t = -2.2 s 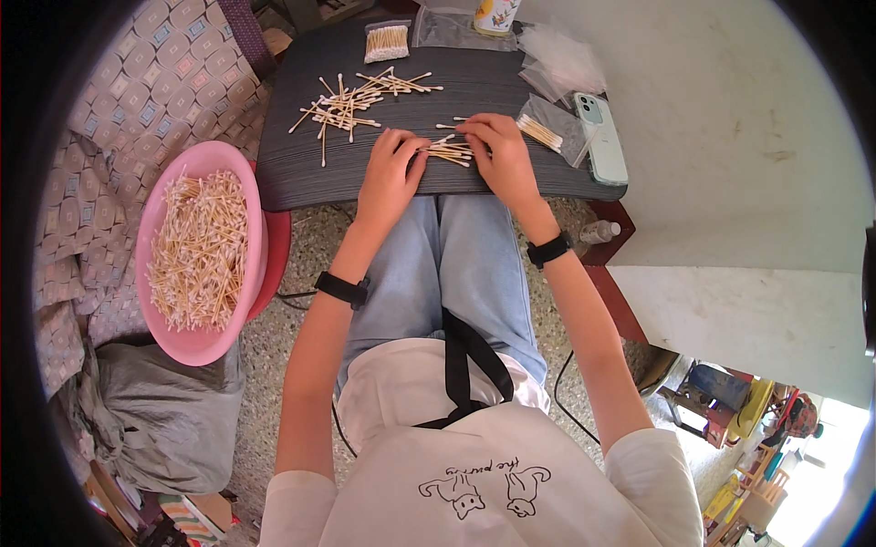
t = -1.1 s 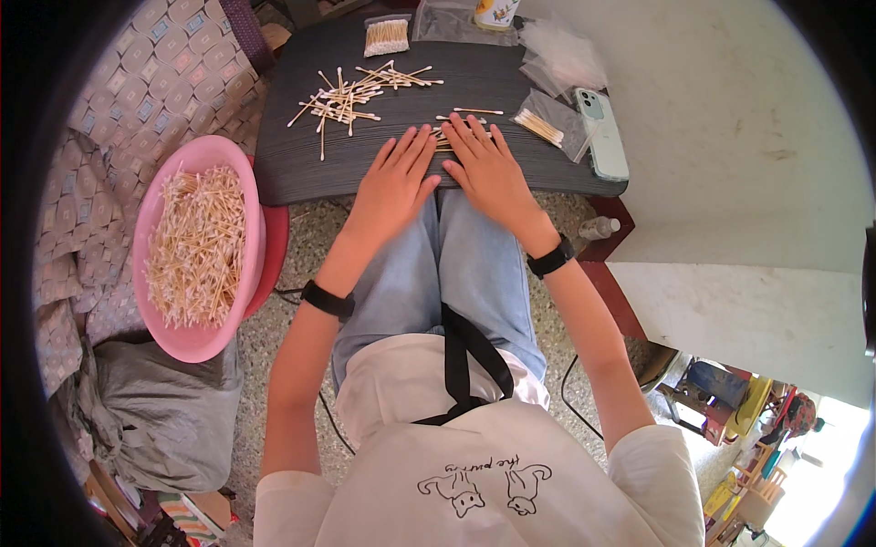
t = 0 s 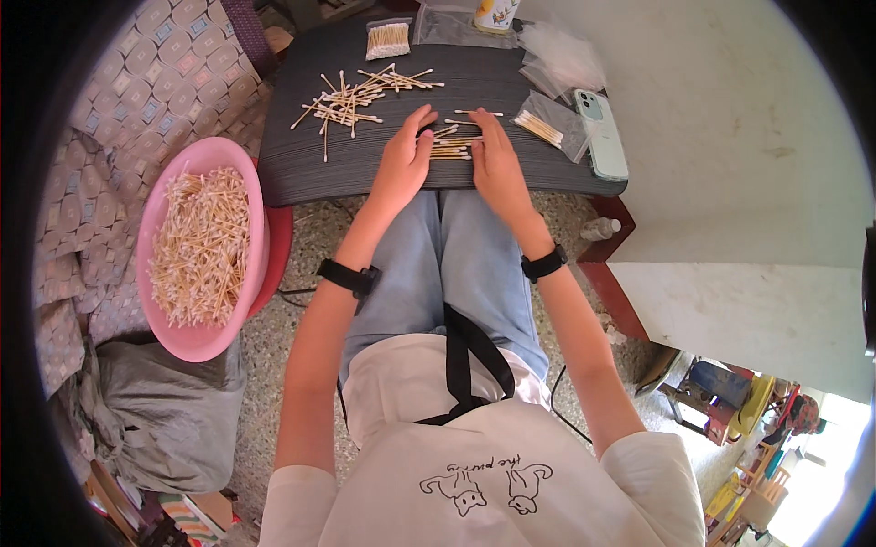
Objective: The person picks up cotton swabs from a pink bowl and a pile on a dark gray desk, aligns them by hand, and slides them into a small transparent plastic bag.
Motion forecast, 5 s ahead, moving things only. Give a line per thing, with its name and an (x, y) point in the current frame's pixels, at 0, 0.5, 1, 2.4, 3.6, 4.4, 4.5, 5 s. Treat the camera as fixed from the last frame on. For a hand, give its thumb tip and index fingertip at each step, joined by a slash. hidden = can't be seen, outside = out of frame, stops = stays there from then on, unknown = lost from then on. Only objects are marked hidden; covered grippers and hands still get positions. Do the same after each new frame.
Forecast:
left hand: (431, 131)/(429, 107) (434, 124)/(439, 104) (404, 113)/(413, 98) (401, 128)/(406, 109) (437, 154)/(442, 135) (434, 147)/(430, 139) (430, 149)/(426, 140) (429, 155)/(424, 147)
right hand: (476, 142)/(473, 113) (476, 131)/(470, 104) (468, 133)/(449, 118) (466, 145)/(463, 114) (450, 156)/(445, 135) (456, 152)/(452, 145) (457, 151)/(452, 143) (457, 164)/(449, 144)

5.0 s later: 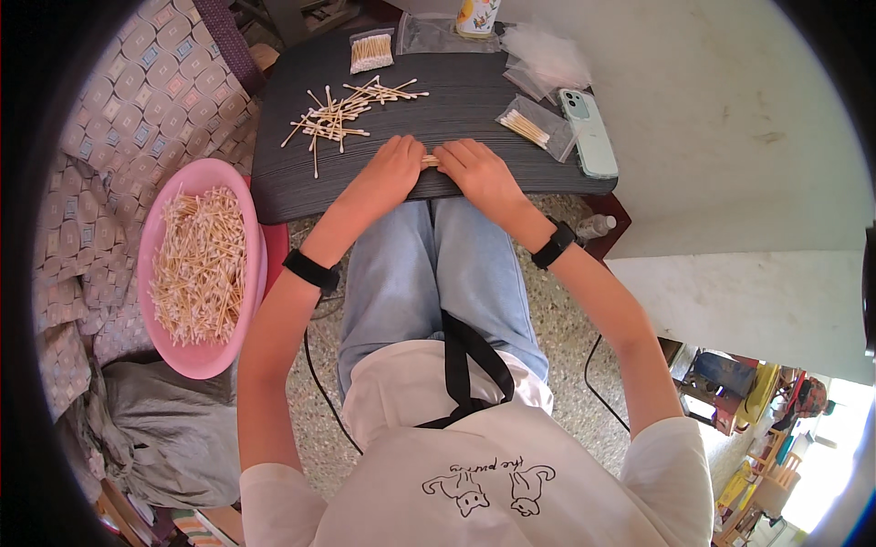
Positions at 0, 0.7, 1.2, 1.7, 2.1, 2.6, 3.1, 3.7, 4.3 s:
bunch of cotton swabs: (430, 161) (450, 196) (464, 205) (541, 134) (485, 107) (499, 92) (529, 167) (514, 172) (521, 165)
small clear plastic bag with swabs: (537, 127) (537, 127) (537, 127) (529, 121) (513, 131) (469, 148) (470, 144) (468, 141) (466, 138)
left hand: (419, 164)/(415, 156) (443, 209)/(428, 198) (459, 217)/(444, 215) (453, 184)/(457, 164) (434, 205)/(441, 190) (477, 181)/(474, 174) (497, 172)/(487, 166) (487, 166)/(483, 166) (483, 161)/(477, 159)
right hand: (447, 171)/(438, 152) (457, 203)/(452, 196) (469, 214)/(470, 209) (532, 131)/(530, 132) (496, 108)/(494, 115) (509, 105)/(499, 111) (540, 174)/(539, 180) (529, 177)/(527, 183) (535, 172)/(533, 182)

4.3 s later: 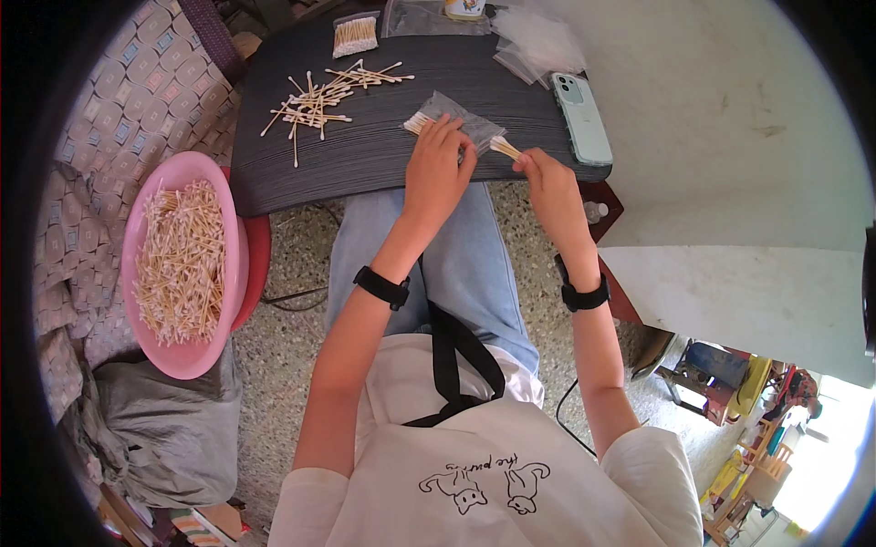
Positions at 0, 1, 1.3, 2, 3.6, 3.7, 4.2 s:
bunch of cotton swabs: (511, 150) (511, 122) (490, 110) (508, 108) (473, 131) (474, 130) hidden
left hand: (471, 146)/(465, 143) (463, 136)/(459, 135) (463, 136)/(459, 135) (464, 145)/(462, 140) (459, 135)/(454, 132) (460, 136)/(456, 135) (470, 147)/(474, 116)
right hand: (526, 157)/(523, 168) (518, 133)/(497, 148) (501, 115)/(478, 129) (516, 118)/(491, 131) (488, 139)/(493, 147) (485, 141)/(491, 140) (485, 143)/(491, 120)

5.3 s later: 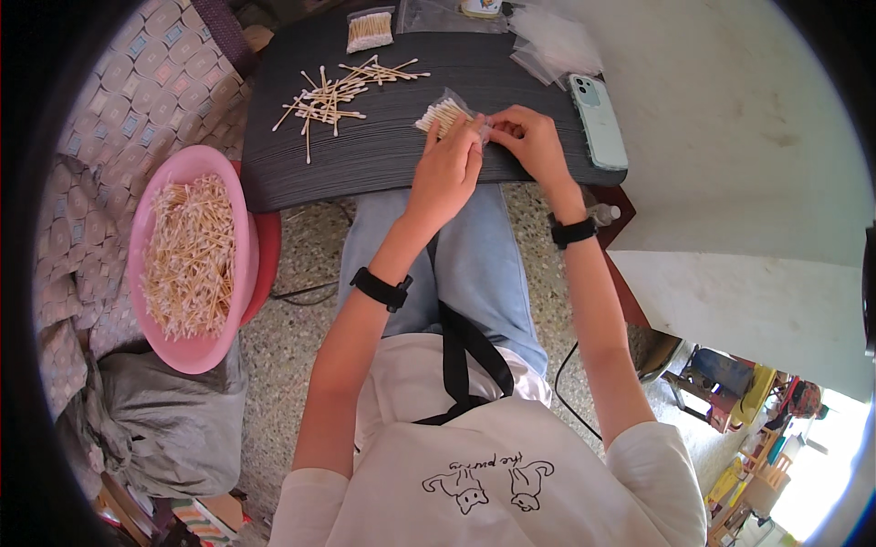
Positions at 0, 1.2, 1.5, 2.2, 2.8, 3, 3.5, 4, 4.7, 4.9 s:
small clear plastic bag with swabs: (453, 120) (456, 126) (456, 126) (489, 144) (484, 159) (477, 162) (476, 161) (477, 162) (456, 155) (466, 161)
left hand: (475, 146)/(479, 122) (471, 140)/(475, 125) (469, 138)/(463, 115) (458, 122)/(451, 113) (461, 150)/(462, 147) (455, 142)/(460, 146) (441, 146)/(442, 156) (442, 135)/(445, 150) (427, 130)/(425, 133) (438, 134)/(437, 135)
right hand: (491, 130)/(492, 116) (501, 148)/(510, 150) (501, 147)/(509, 148) (532, 107)/(522, 109) (487, 152)/(485, 138) (487, 154)/(487, 149) (482, 146)/(486, 151) (483, 151)/(487, 152) (499, 145)/(489, 138) (482, 154)/(478, 148)

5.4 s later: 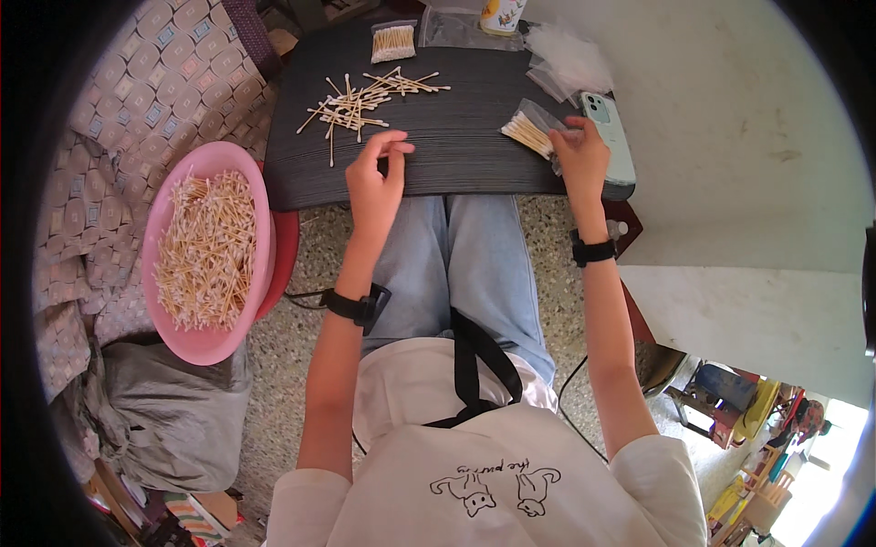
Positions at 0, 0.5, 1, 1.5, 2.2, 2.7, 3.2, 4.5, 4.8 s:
bunch of cotton swabs: hidden (407, 84) (412, 95) (435, 128) (444, 143) stops
left hand: (401, 148)/(401, 134) (376, 143)/(364, 116) (377, 146)/(364, 121) (407, 146)/(395, 112) (429, 157)/(430, 134) (427, 159)/(429, 133) (430, 176)/(443, 152) (426, 192)/(428, 161) (429, 200)/(429, 163)
right hand: (553, 130)/(559, 127) (407, 103)/(398, 79) (437, 98)/(432, 95) (464, 136)/(457, 112) (472, 145)/(462, 131) (472, 128)/(459, 114) (461, 144)/(447, 129) (456, 161)/(449, 150) (456, 175)/(451, 163)

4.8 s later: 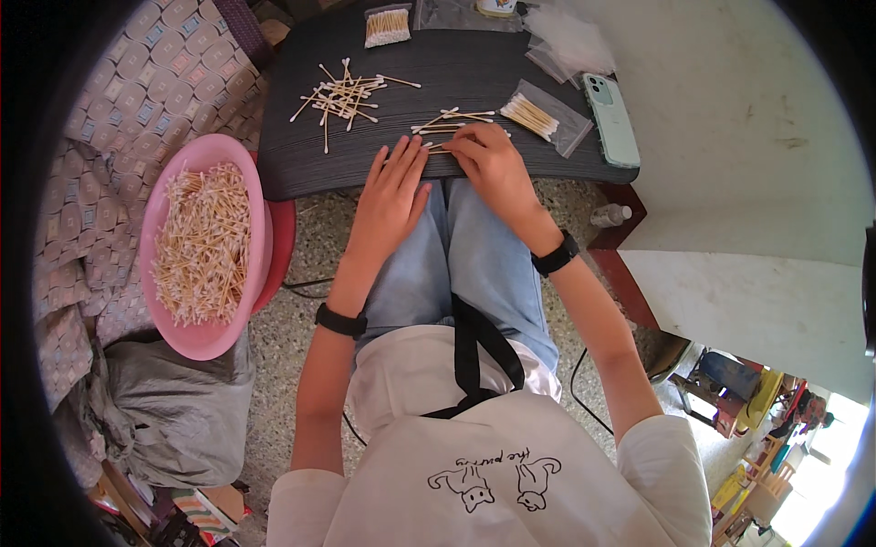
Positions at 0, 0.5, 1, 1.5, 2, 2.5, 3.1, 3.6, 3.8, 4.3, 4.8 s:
bunch of cotton swabs: (443, 131) (446, 130) (450, 128) (458, 128) (455, 135) (456, 135) (458, 142) (449, 144) (447, 146) (447, 141) (447, 137)
left hand: (427, 184)/(427, 146) (452, 159)/(436, 118) (438, 140)/(437, 112) (438, 147)/(438, 119) (440, 165)/(438, 127) (445, 169)/(441, 128) (451, 158)/(444, 111) (425, 115)/(411, 88) (415, 115)/(408, 92) (413, 119)/(416, 97) (424, 112)/(424, 92)
right hand: (455, 158)/(450, 146) (457, 153)/(452, 114) (470, 130)/(462, 114) (474, 118)/(471, 111) (476, 132)/(470, 124) (473, 121)/(465, 116) (473, 136)/(452, 122) (472, 117)/(455, 104) (468, 122)/(458, 107) (462, 133)/(459, 105) (462, 129)/(459, 106)

